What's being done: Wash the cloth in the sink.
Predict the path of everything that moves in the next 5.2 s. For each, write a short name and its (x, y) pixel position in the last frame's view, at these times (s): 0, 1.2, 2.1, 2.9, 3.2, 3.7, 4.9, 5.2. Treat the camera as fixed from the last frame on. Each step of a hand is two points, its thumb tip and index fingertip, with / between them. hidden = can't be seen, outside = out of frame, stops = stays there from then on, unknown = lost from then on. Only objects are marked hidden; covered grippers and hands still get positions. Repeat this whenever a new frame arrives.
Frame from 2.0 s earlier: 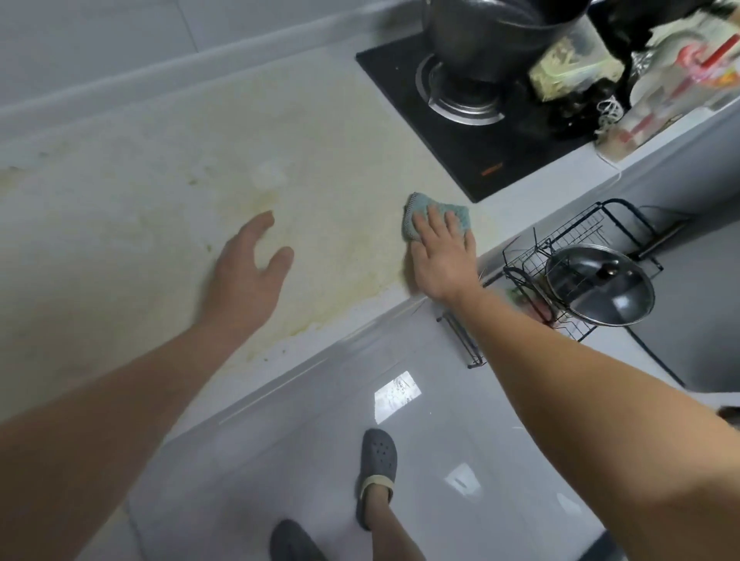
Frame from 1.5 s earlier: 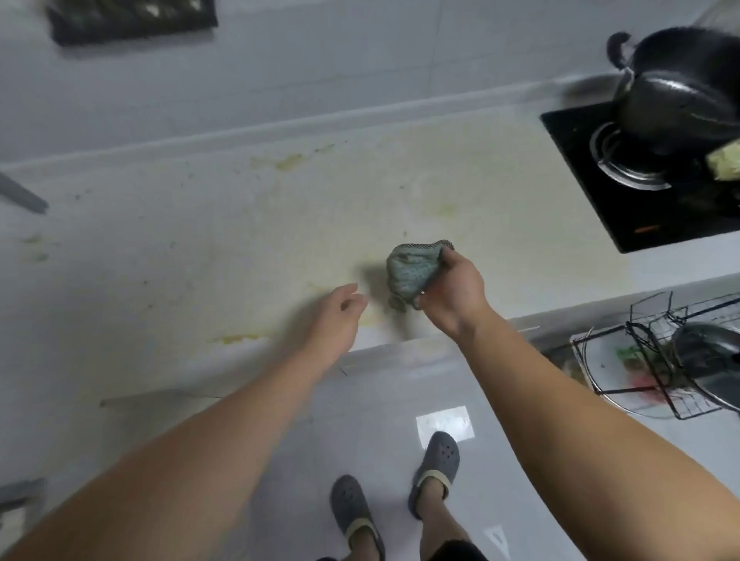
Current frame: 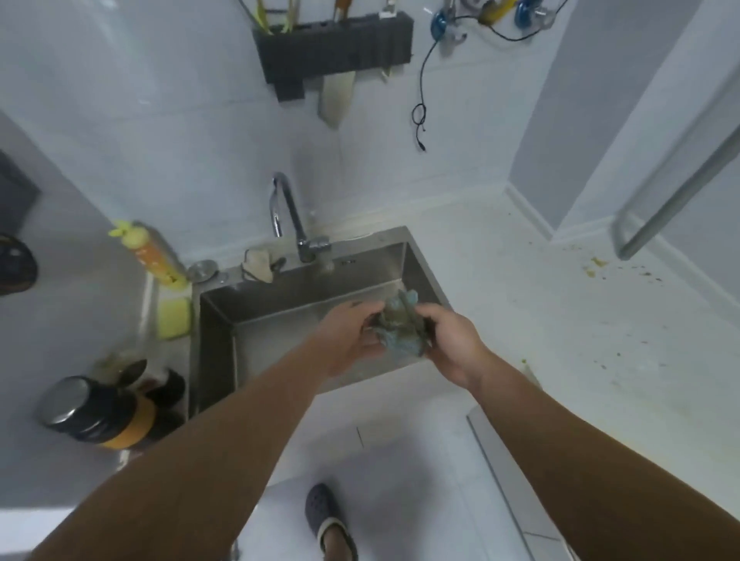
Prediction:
blue-green cleaning cloth: (401, 325) (292, 273) (292, 286) (286, 292) (288, 297) (296, 301) (291, 300) (290, 291)
chrome faucet handle: (320, 245) (316, 231) (319, 236) stops
left hand: (383, 308)/(389, 311) (285, 271)/(285, 271) (282, 278)/(288, 278) (275, 293)/(272, 289) (278, 293)/(277, 283) (268, 299)/(274, 300) (263, 303)/(266, 298) (287, 287)/(286, 285)
right hand: (418, 312)/(402, 313) (325, 237)/(324, 240) (294, 280)/(296, 279) (280, 288)/(282, 293) (278, 293)/(275, 295) (290, 281)/(285, 288) (286, 278)/(283, 284) (297, 293)/(295, 294)

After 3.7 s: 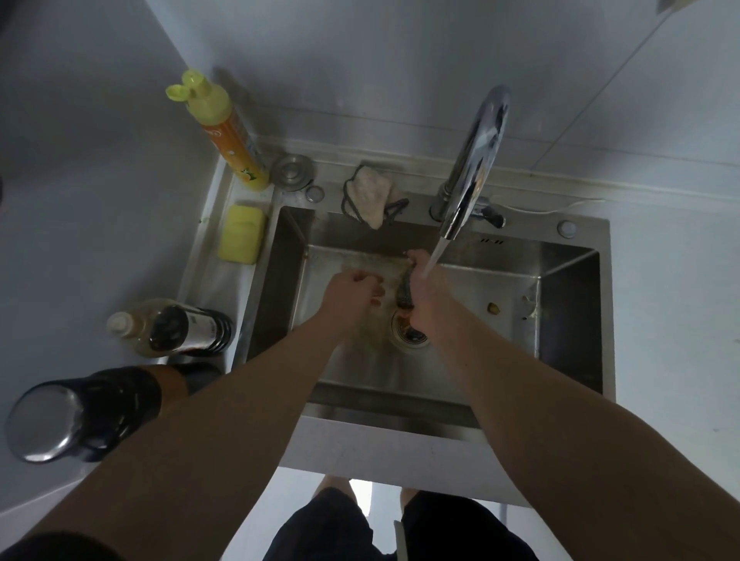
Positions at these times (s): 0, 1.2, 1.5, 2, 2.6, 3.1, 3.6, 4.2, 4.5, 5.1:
blue-green cleaning cloth: (406, 289) (403, 293) (406, 282) (418, 292) (414, 287) (413, 278) (417, 301) (415, 300) (418, 277) (421, 281)
left hand: (373, 282)/(381, 284) (364, 286)/(370, 277) (408, 280)/(405, 270) (408, 273)/(418, 277) (408, 262)/(419, 271) (406, 271)/(411, 263) (362, 278)/(368, 263) (367, 293)/(369, 274) (421, 288)/(418, 287) (422, 274)/(417, 270)
right hand: (410, 256)/(398, 262) (409, 254)/(402, 266) (415, 285)/(411, 284) (418, 269)/(412, 278) (443, 254)/(427, 258) (475, 246)/(471, 254) (415, 269)/(411, 288) (419, 275)/(413, 290) (430, 254)/(417, 268) (482, 224)/(479, 244)

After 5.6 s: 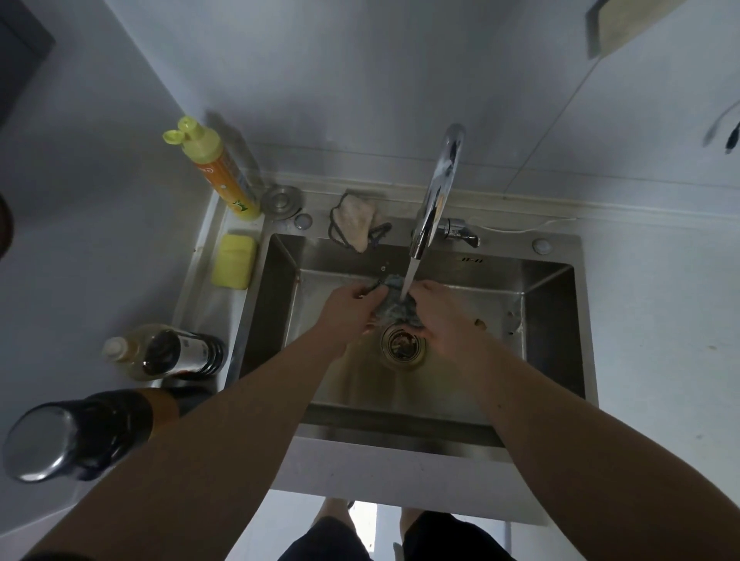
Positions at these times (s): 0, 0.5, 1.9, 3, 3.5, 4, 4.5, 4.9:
blue-green cleaning cloth: (394, 303) (397, 301) (384, 310) (407, 317) (425, 321) (511, 310) (542, 370) (608, 391)
left hand: (384, 288)/(384, 296) (381, 302)/(386, 293) (393, 306)/(402, 294) (357, 313)/(359, 301) (427, 317)/(420, 315) (490, 299)/(468, 323) (548, 302)/(534, 310) (545, 381)/(527, 355)
right hand: (404, 283)/(400, 288) (410, 296)/(400, 291) (381, 290)/(372, 296) (402, 284)/(407, 307) (449, 310)/(443, 322) (533, 281)/(528, 279) (595, 370)/(587, 363) (737, 390)/(731, 392)

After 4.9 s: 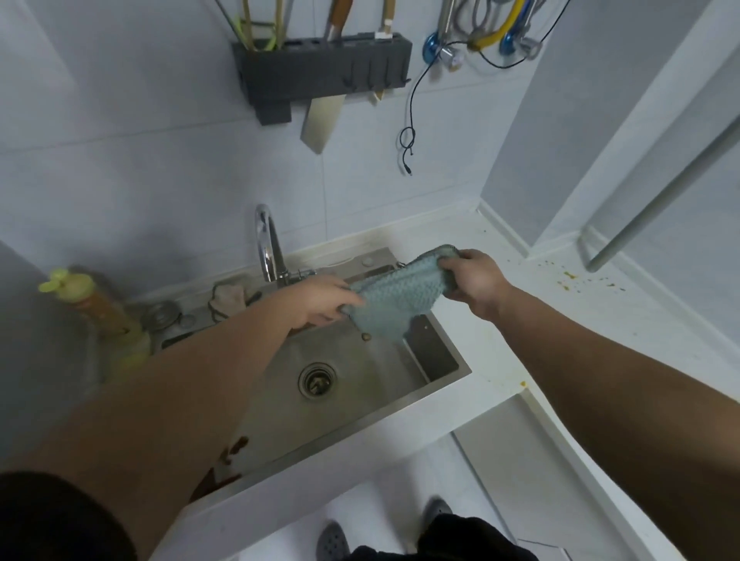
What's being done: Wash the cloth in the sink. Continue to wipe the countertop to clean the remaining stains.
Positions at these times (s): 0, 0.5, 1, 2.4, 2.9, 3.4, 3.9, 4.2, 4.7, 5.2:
blue-green cleaning cloth: (399, 294) (451, 314) (490, 296) (423, 239) (413, 246) (439, 235) (469, 228) (415, 248) (484, 231) (419, 250)
left hand: (366, 303)/(358, 301) (402, 301)/(398, 284) (444, 282)/(434, 281) (399, 247)/(400, 254) (398, 247)/(388, 247) (414, 250)/(395, 248) (419, 254)/(395, 248) (415, 252)/(391, 249) stops
right hand: (440, 262)/(440, 264) (490, 288)/(484, 273) (517, 286)/(513, 282) (448, 245)/(443, 253) (405, 261)/(398, 247) (427, 245)/(423, 233) (451, 236)/(460, 223) (409, 269)/(405, 247) (469, 238)/(478, 226) (408, 268)/(404, 249)

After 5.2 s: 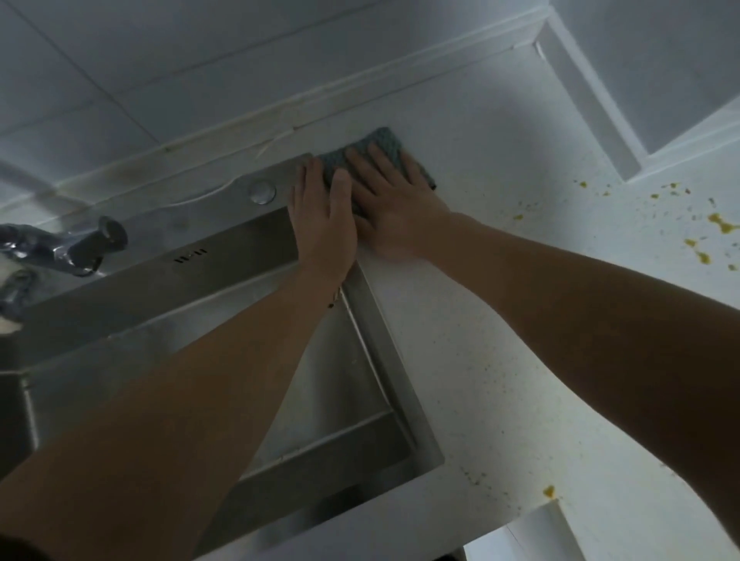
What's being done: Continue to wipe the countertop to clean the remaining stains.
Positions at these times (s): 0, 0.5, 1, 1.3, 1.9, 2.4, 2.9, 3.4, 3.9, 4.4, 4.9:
blue-green cleaning cloth: (372, 165) (451, 175) (404, 235) (431, 249) (473, 248) (530, 239) (630, 253) (447, 328) (659, 268) (531, 321) (470, 405)
left hand: (338, 174)/(313, 160) (356, 227)/(328, 199) (347, 227)/(332, 207) (383, 254)/(361, 235) (451, 261)/(395, 218) (468, 272)/(427, 224) (458, 267)/(431, 227) (404, 247)/(404, 233) (453, 315)/(420, 274) (447, 316)/(417, 275) (444, 332)/(432, 288)
right hand: (343, 212)/(341, 161) (407, 198)/(431, 155) (361, 279)/(373, 224) (401, 290)/(400, 237) (451, 293)/(443, 235) (508, 281)/(500, 224) (580, 283)/(603, 228) (406, 387)/(413, 316) (597, 292)/(630, 239) (467, 368)/(497, 295) (408, 463)/(428, 376)

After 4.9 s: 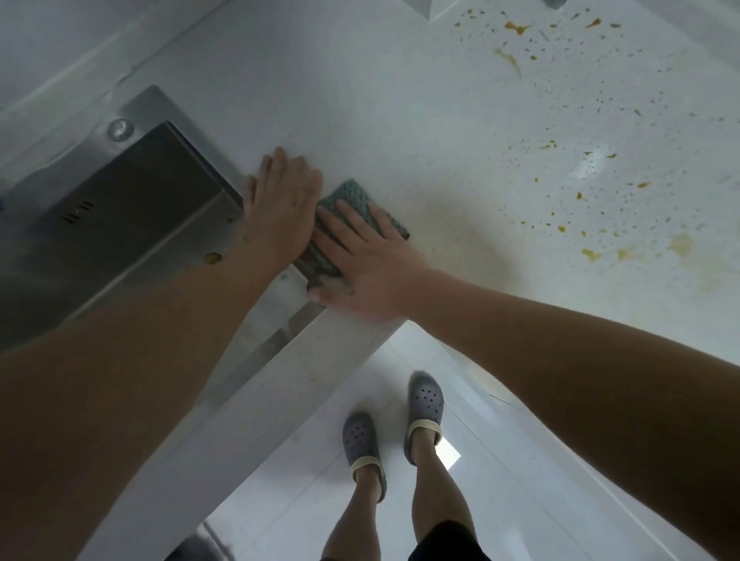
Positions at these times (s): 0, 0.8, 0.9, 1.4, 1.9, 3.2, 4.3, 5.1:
blue-green cleaning cloth: (349, 228) (477, 125) (502, 115) (399, 226) (475, 159) (504, 34) (502, 9) (614, 37)
left hand: (309, 179)/(294, 154) (373, 185)/(349, 146) (374, 186)/(350, 145) (366, 180)/(350, 147) (414, 143)/(388, 110) (435, 99)/(404, 59) (470, 82)/(445, 56) (471, 86)/(447, 57)
right hand: (309, 287)/(312, 224) (436, 162)/(453, 113) (460, 147)/(484, 102) (352, 283)/(361, 223) (445, 194)/(449, 151) (457, 67)/(481, 32) (478, 32)/(483, 0) (564, 48)/(594, 27)

